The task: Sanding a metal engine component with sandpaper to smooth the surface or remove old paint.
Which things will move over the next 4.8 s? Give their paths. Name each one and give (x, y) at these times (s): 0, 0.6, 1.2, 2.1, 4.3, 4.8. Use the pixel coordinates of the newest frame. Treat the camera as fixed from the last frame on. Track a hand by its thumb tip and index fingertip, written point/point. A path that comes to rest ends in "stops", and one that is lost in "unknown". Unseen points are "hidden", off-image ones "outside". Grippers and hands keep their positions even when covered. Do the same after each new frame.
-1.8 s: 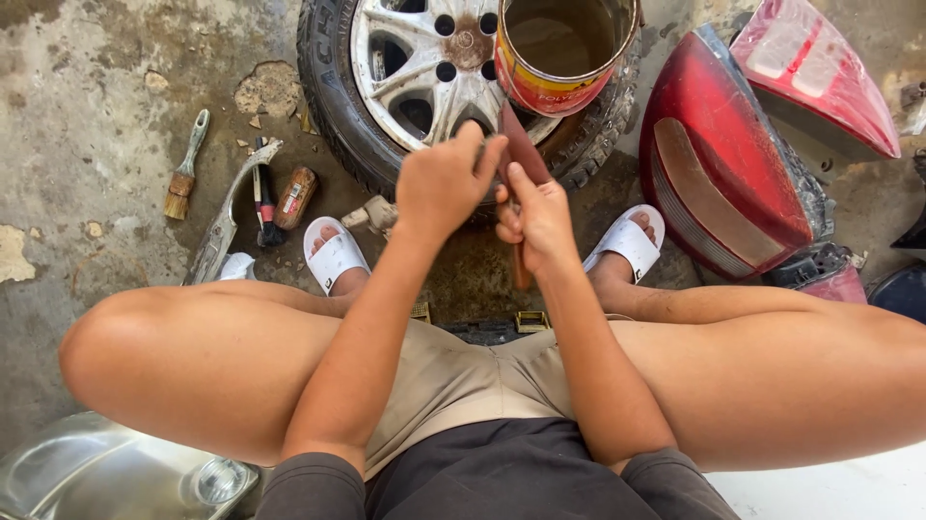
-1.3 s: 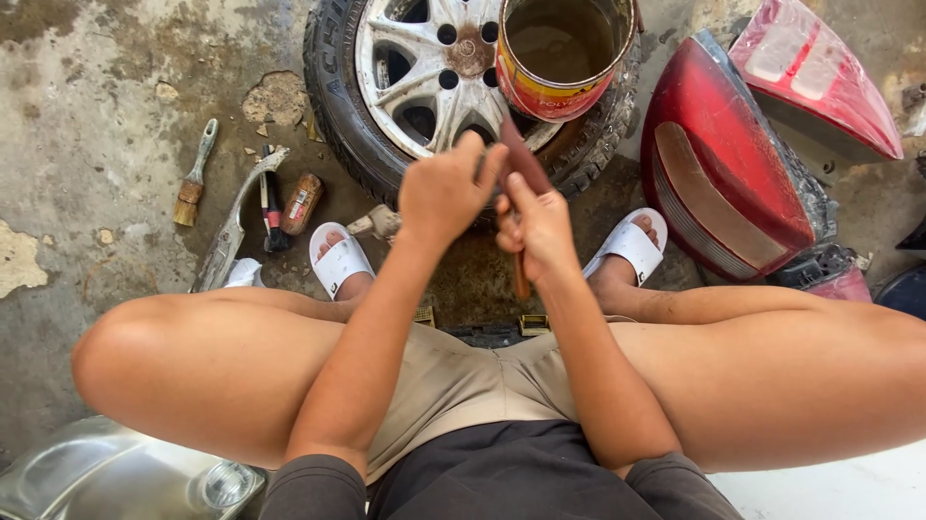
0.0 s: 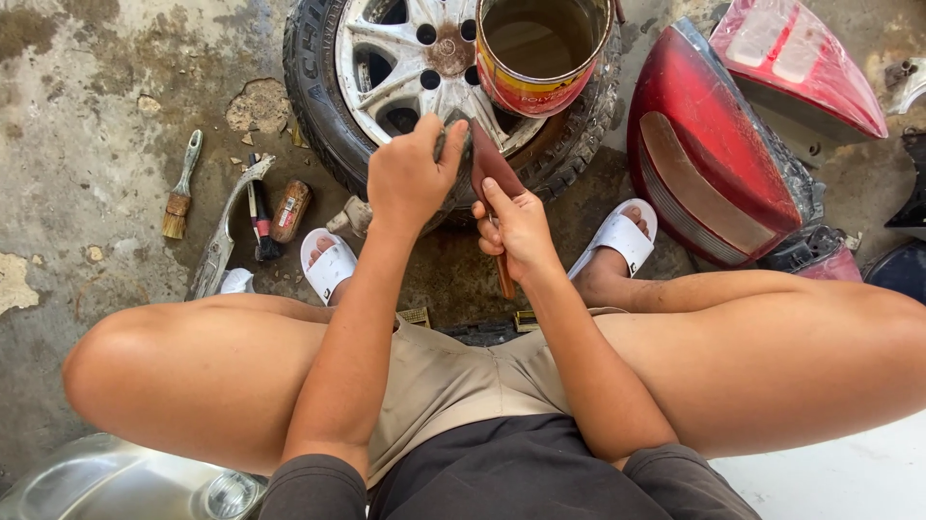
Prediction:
grey finned metal engine cover: (417, 188) (426, 193) (432, 207) (426, 197) (271, 147) (384, 206)
rolled reddish-brown sandpaper: (495, 191) (504, 186) (518, 184) (516, 186) (237, 52) (478, 199)
left hand: (462, 128)/(433, 150) (478, 147)/(448, 162) (496, 157)/(463, 177) (493, 148)/(460, 159) (195, 66)/(221, 118) (430, 145)/(400, 173)
right hand: (490, 181)/(479, 167) (498, 173)/(488, 168) (513, 171)/(505, 176) (513, 178)/(503, 169) (243, 59)/(230, 63) (469, 194)/(462, 179)

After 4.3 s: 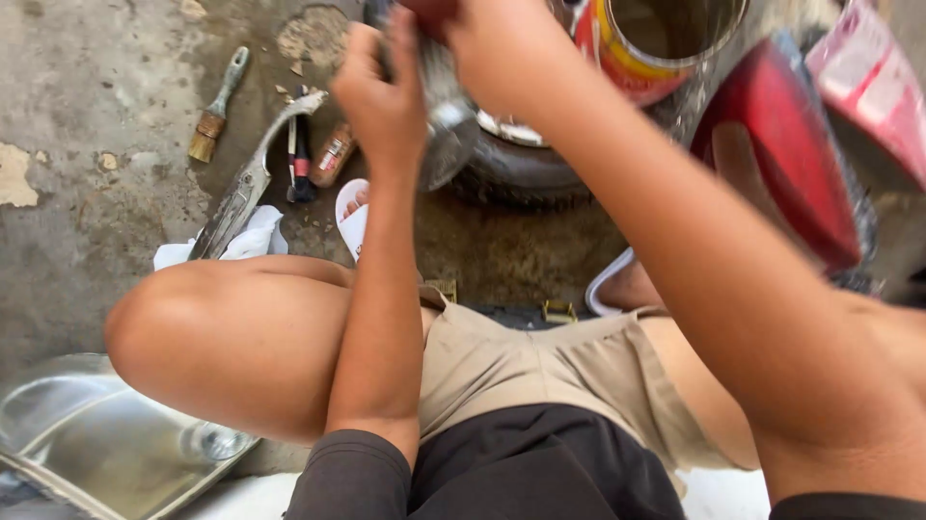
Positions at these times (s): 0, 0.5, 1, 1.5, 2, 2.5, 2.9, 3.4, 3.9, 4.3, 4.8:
grey finned metal engine cover: (434, 108) (492, 186) (503, 189) (501, 189) (498, 202) (496, 180) (494, 184) (503, 176) (500, 183) stops
rolled reddish-brown sandpaper: (431, 14) (574, 198) (578, 198) (574, 203) (580, 199) (582, 187) (581, 185) (581, 188) (588, 190) (596, 189) (598, 185)
left hand: (402, 20)/(395, 72) (553, 138)/(516, 159) (569, 158)/(531, 164) (559, 149)/(523, 156) (567, 159)/(541, 169) (577, 143)/(542, 148) (570, 139)/(532, 154) (563, 125)/(527, 153) (553, 118)/(519, 150) (577, 154)/(543, 162) (586, 150)/(552, 160)
right hand: (437, 22)/(418, 23) (569, 192)/(560, 176) (573, 191)/(559, 177) (570, 195)/(555, 183) (575, 176)/(554, 206) (582, 173)/(566, 171) (576, 177)/(567, 170) (578, 179)/(564, 177) (587, 174)/(572, 198) (592, 173)/(576, 199) (594, 173)/(578, 173)

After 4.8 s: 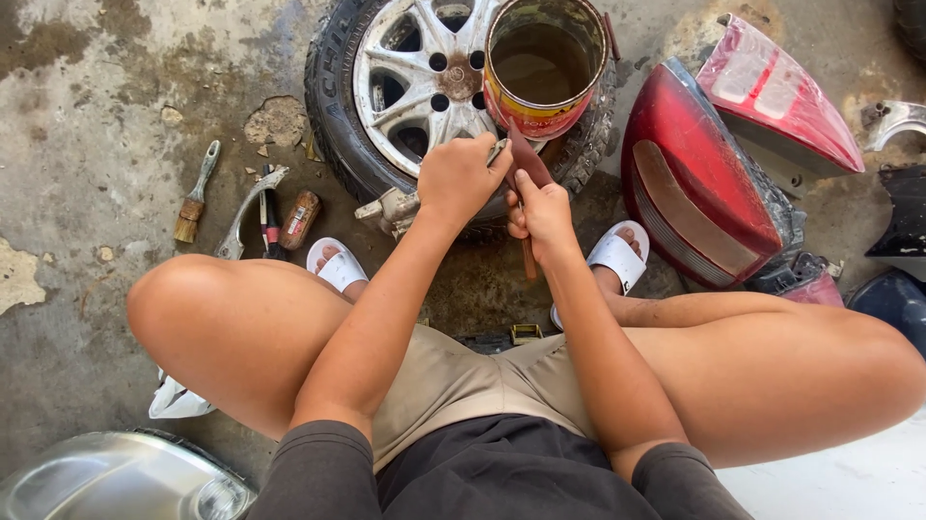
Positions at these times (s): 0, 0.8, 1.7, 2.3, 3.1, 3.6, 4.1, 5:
right hand: (523, 168)/(510, 171) (525, 174)/(509, 177) (513, 188)/(499, 184) (546, 155)/(533, 173) (518, 174)/(505, 164) (512, 173)/(500, 173) (514, 177)/(506, 164) (513, 181)/(507, 167)

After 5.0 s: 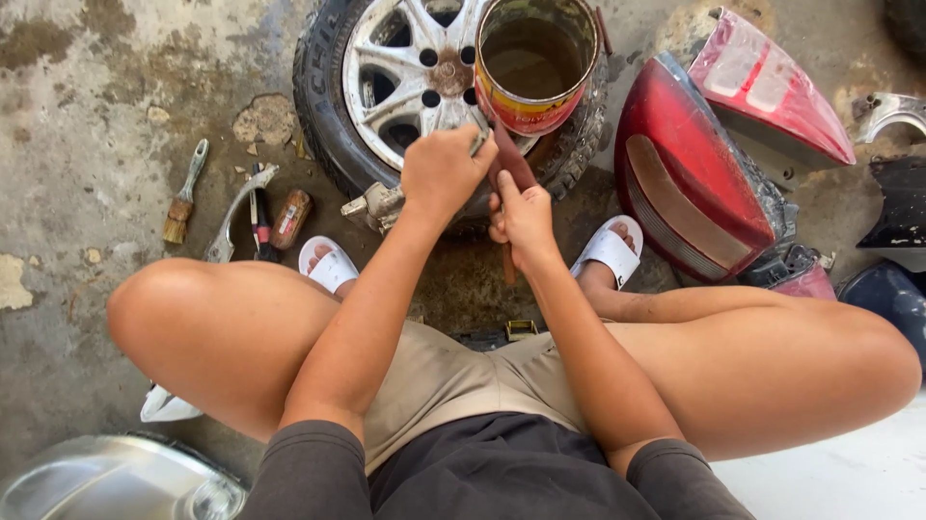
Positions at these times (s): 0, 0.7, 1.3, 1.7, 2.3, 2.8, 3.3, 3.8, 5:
left hand: (493, 138)/(467, 153) (477, 127)/(456, 157) (487, 133)/(462, 150) (488, 134)/(464, 151) (495, 140)/(471, 156) (488, 133)/(464, 152) stops
right hand: (505, 175)/(499, 162) (521, 160)/(512, 176) (507, 172)/(498, 159) (504, 177)/(489, 174) (514, 159)/(496, 166) (509, 162)/(493, 180) (508, 165)/(491, 182) (506, 172)/(492, 171) (512, 170)/(501, 164)

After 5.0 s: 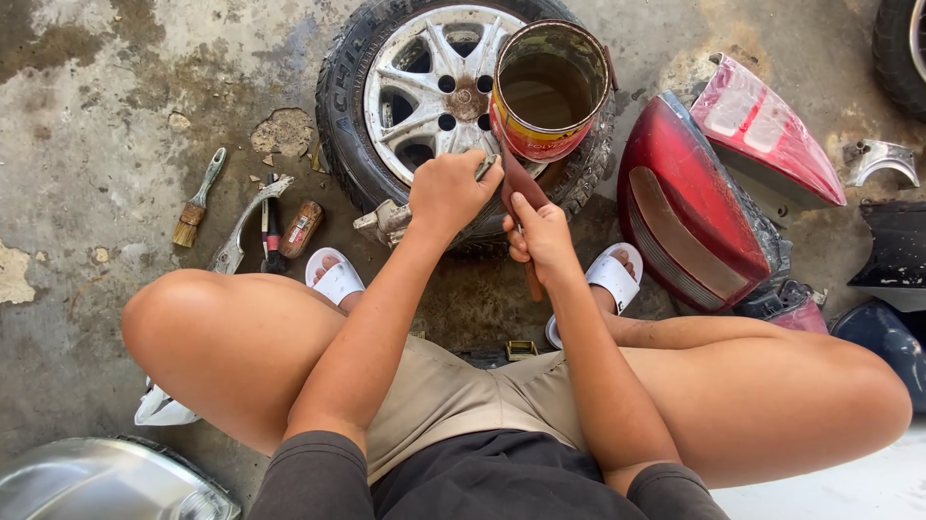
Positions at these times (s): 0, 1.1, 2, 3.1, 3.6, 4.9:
grey finned metal engine cover: (437, 208) (438, 205) (443, 221) (459, 192) (450, 210) (456, 196)
rolled reddish-brown sandpaper: (524, 199) (522, 202) (529, 210) (538, 197) (555, 240) (551, 216)
left hand: (495, 162)/(471, 182) (500, 161)/(473, 178) (510, 183)/(484, 192) (469, 160)/(440, 203) (356, 148)/(368, 194) (379, 139)/(384, 182)
right hand: (519, 196)/(509, 189) (517, 195)/(502, 206) (527, 193)/(512, 208) (546, 199)/(516, 205) (565, 253)/(529, 259) (560, 221)/(526, 225)

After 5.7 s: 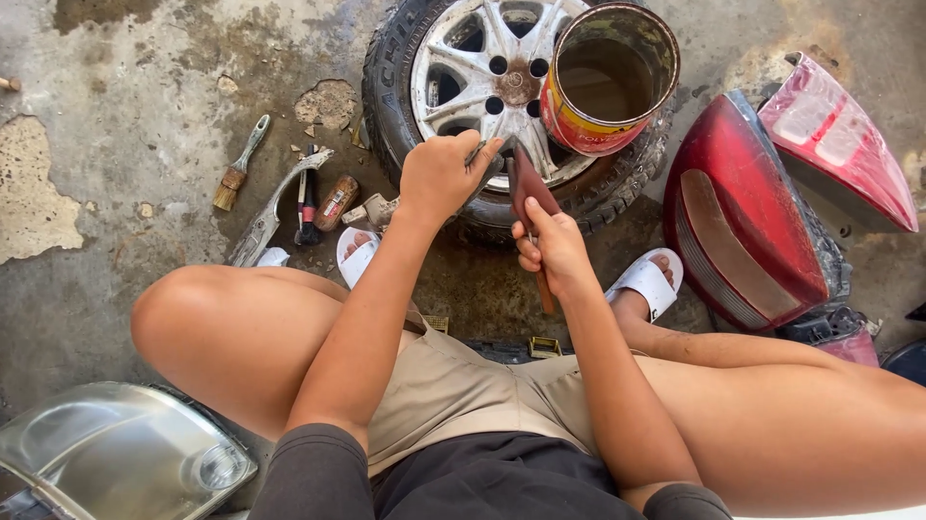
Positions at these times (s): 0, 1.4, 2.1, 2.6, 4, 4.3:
grey finned metal engine cover: (434, 195) (446, 198) (452, 198) (452, 188) (445, 187) (455, 185)
rolled reddish-brown sandpaper: (532, 208) (537, 215) (531, 205) (513, 178) (535, 188) (541, 205)
left hand: (494, 137)/(458, 166) (514, 146)/(489, 152) (493, 163)/(488, 146) (486, 146)/(476, 139) (515, 179)/(523, 144) (541, 166)/(531, 165)
right hand: (533, 198)/(518, 211) (530, 196)/(523, 220) (533, 219)/(532, 210) (527, 231)/(529, 206) (539, 197)/(530, 159) (545, 209)/(540, 174)

